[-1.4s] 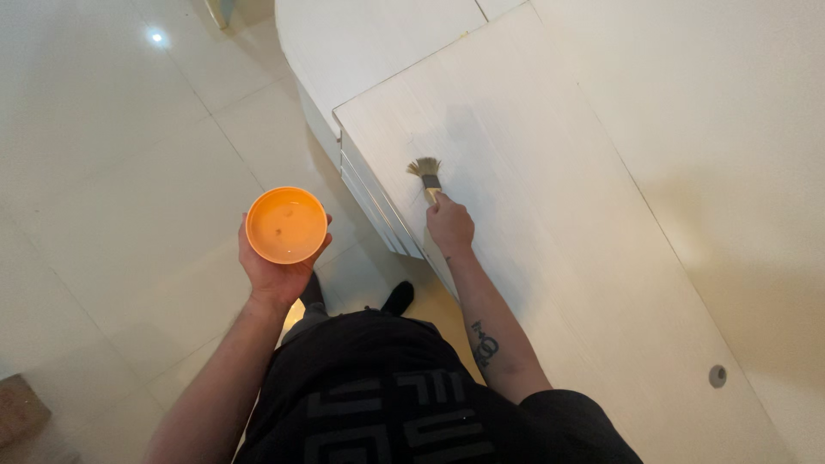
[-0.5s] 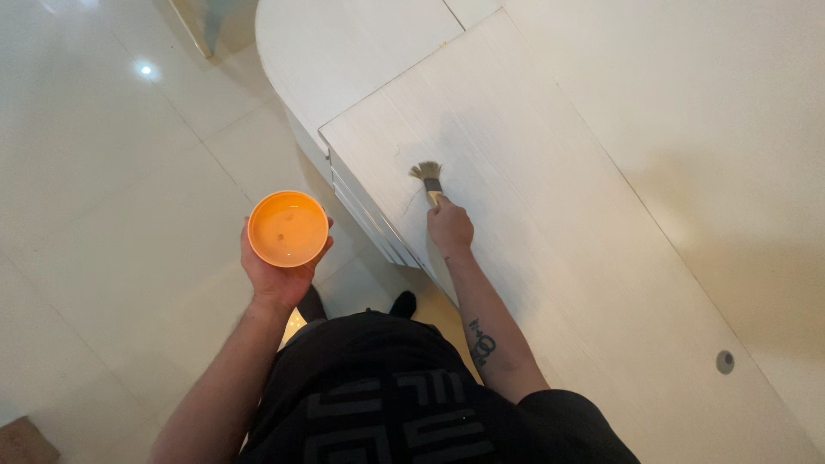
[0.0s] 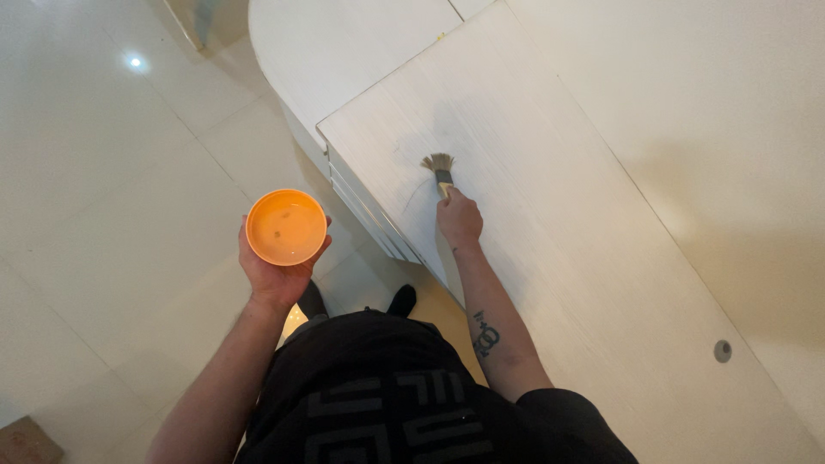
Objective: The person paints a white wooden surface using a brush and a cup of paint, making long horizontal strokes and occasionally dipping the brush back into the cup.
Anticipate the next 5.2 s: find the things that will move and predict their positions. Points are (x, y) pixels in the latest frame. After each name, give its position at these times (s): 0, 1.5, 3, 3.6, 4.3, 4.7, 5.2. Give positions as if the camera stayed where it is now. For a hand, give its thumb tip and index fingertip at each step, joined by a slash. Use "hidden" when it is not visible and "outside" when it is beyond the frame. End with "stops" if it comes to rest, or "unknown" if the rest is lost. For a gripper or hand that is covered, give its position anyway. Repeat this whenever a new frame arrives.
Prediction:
orange plastic cup: (286, 227) (278, 226) (264, 227) (260, 232) (254, 239) (263, 238) (267, 234)
wooden-handled paintbrush: (443, 179) (478, 174) (470, 155) (471, 146) (478, 142) (475, 141) (457, 149)
left hand: (242, 219)/(292, 200) (237, 212)/(289, 199) (224, 210)/(276, 198) (219, 219)/(273, 204) (215, 224)/(269, 208) (223, 223)/(276, 207) (226, 221)/(281, 205)
right hand: (446, 200)/(448, 188) (476, 193)/(478, 183) (466, 174)/(468, 169) (467, 166)/(469, 163) (476, 161)/(477, 154) (472, 162)/(473, 158) (453, 168)/(455, 163)

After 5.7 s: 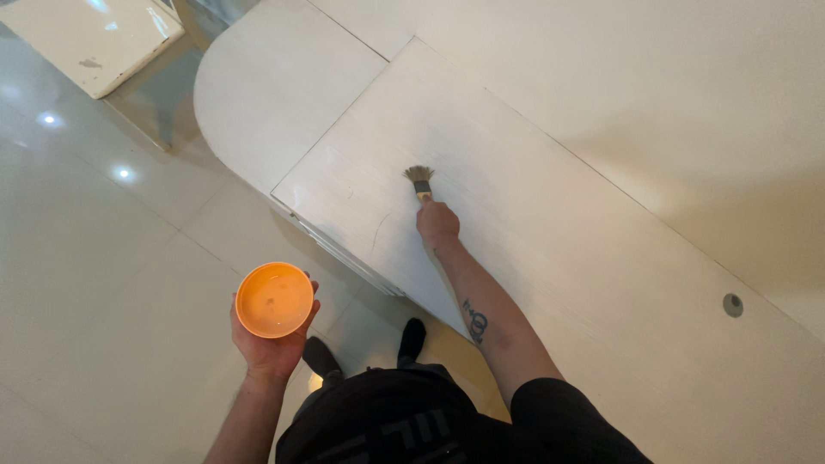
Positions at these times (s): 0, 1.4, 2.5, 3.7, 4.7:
orange plastic cup: (275, 300) (284, 236) (360, 198) (383, 210) (389, 177)
wooden-handled paintbrush: (423, 188) (403, 192) (458, 207) (388, 218) (484, 205)
left hand: (234, 293)/(282, 269) (247, 225)/(290, 210) (332, 173)/(375, 178) (352, 188)/(390, 192) (357, 155)/(399, 157)
right hand: (423, 207)/(425, 205) (405, 213)/(406, 205) (452, 238)/(460, 220) (407, 252)/(401, 231) (484, 240)/(491, 223)

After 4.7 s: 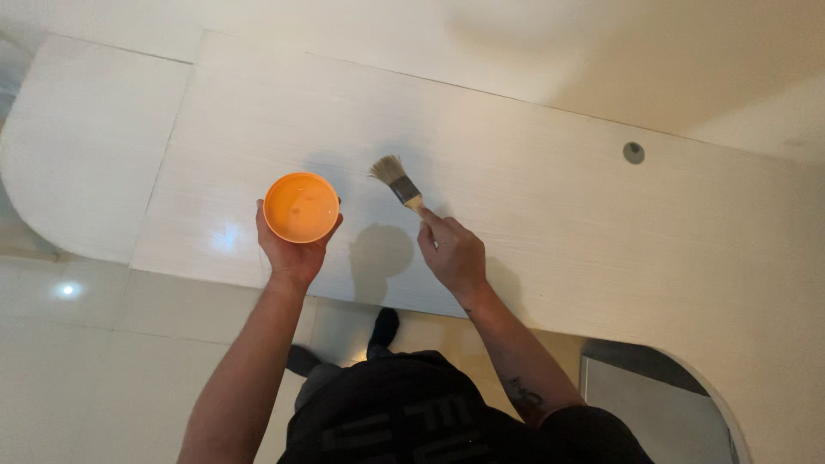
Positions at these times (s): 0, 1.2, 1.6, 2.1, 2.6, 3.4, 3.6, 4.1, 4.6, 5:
orange plastic cup: (302, 208) (337, 200) (333, 199) (332, 201) (337, 204) (337, 205) (335, 206) (326, 210) (328, 206) (333, 206)
wooden-handled paintbrush: (406, 192) (478, 206) (470, 220) (467, 222) (469, 220) (469, 211) (470, 206) (470, 202) (486, 199) (500, 201)
left hand: (256, 202)/(301, 182) (298, 186)/(344, 176) (295, 182)/(344, 177) (293, 183)/(342, 178) (300, 186)/(347, 180) (299, 192)/(344, 180) (296, 194)/(341, 181) (286, 200)/(332, 184) (288, 194)/(333, 180) (292, 193)/(338, 179)
right hand: (423, 225)/(421, 205) (478, 233)/(483, 221) (469, 242)/(474, 233) (464, 242)/(469, 233) (468, 242)/(470, 232) (470, 231)/(472, 223) (471, 227)/(473, 219) (471, 222)/(473, 214) (485, 218)/(487, 210) (498, 220)/(500, 213)

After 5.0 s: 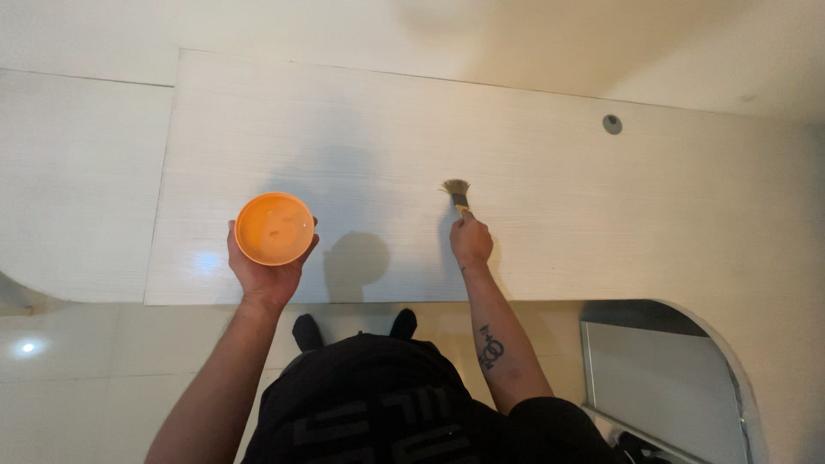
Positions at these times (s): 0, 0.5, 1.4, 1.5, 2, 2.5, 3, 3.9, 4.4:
orange plastic cup: (275, 229) (275, 233) (261, 239) (260, 239) (252, 239) (244, 240) (240, 241) (243, 246) (259, 245)
wooden-handled paintbrush: (460, 201) (465, 202) (442, 195) (441, 194) (432, 186) (418, 183) (413, 180) (432, 177) (453, 180)
left hand: (229, 221)/(277, 202) (229, 226)/(278, 206) (213, 235)/(264, 212) (214, 233)/(263, 211) (204, 234)/(255, 210) (194, 239)/(245, 214) (190, 240)/(243, 213) (197, 245)/(246, 218) (214, 241)/(263, 217)
right hand: (460, 220)/(463, 212) (463, 219)/(466, 212) (442, 213)/(445, 206) (440, 212)/(443, 205) (432, 205)/(434, 198) (419, 202)/(421, 195) (417, 199)/(419, 191) (433, 197)/(436, 188) (452, 200)/(456, 193)

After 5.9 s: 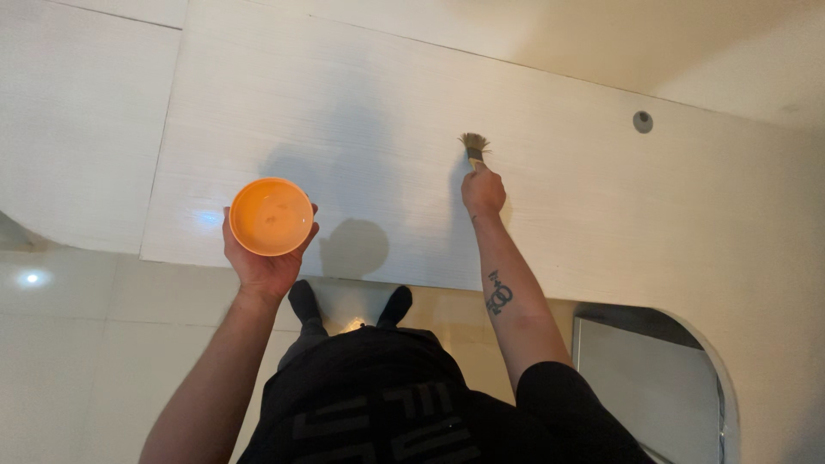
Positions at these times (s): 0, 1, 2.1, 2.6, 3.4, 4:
orange plastic cup: (271, 217) (280, 218) (293, 212) (294, 213) (279, 191) (268, 179)
wooden-handled paintbrush: (476, 155) (456, 138) (448, 133) (467, 132) (502, 144) (510, 165)
left hand: (224, 208)/(278, 187) (237, 209)/(290, 191) (250, 200)/(303, 185) (251, 201)/(304, 186) (235, 179)/(287, 162) (222, 172)/(272, 150)
right hand: (473, 173)/(474, 165) (455, 158)/(456, 152) (448, 157)/(450, 147) (467, 153)/(468, 143) (498, 167)/(500, 158) (504, 187)/(506, 178)

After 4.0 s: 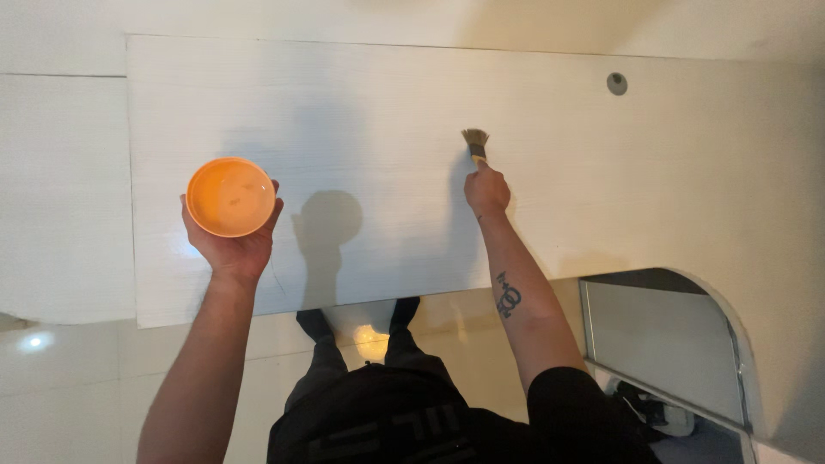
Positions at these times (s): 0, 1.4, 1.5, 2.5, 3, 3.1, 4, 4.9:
orange plastic cup: (231, 197) (223, 208) (231, 209) (253, 239) (258, 236) (258, 233) (242, 222) (256, 217)
wooden-handled paintbrush: (478, 151) (436, 175) (432, 173) (425, 149) (425, 142) (426, 140) (430, 137) (433, 159)
left hand: (182, 196)/(230, 168) (174, 200)/(228, 179) (184, 202)/(237, 180) (207, 244)/(247, 211) (212, 238)/(256, 209) (212, 234)/(256, 206) (193, 220)/(243, 194) (209, 212)/(259, 189)
right hand: (476, 173)/(477, 165) (433, 198)/(437, 186) (431, 198)/(434, 185) (432, 172)/(432, 160) (430, 166)/(431, 154) (430, 164)/(432, 154) (432, 158)/(433, 150) (435, 183)/(437, 171)

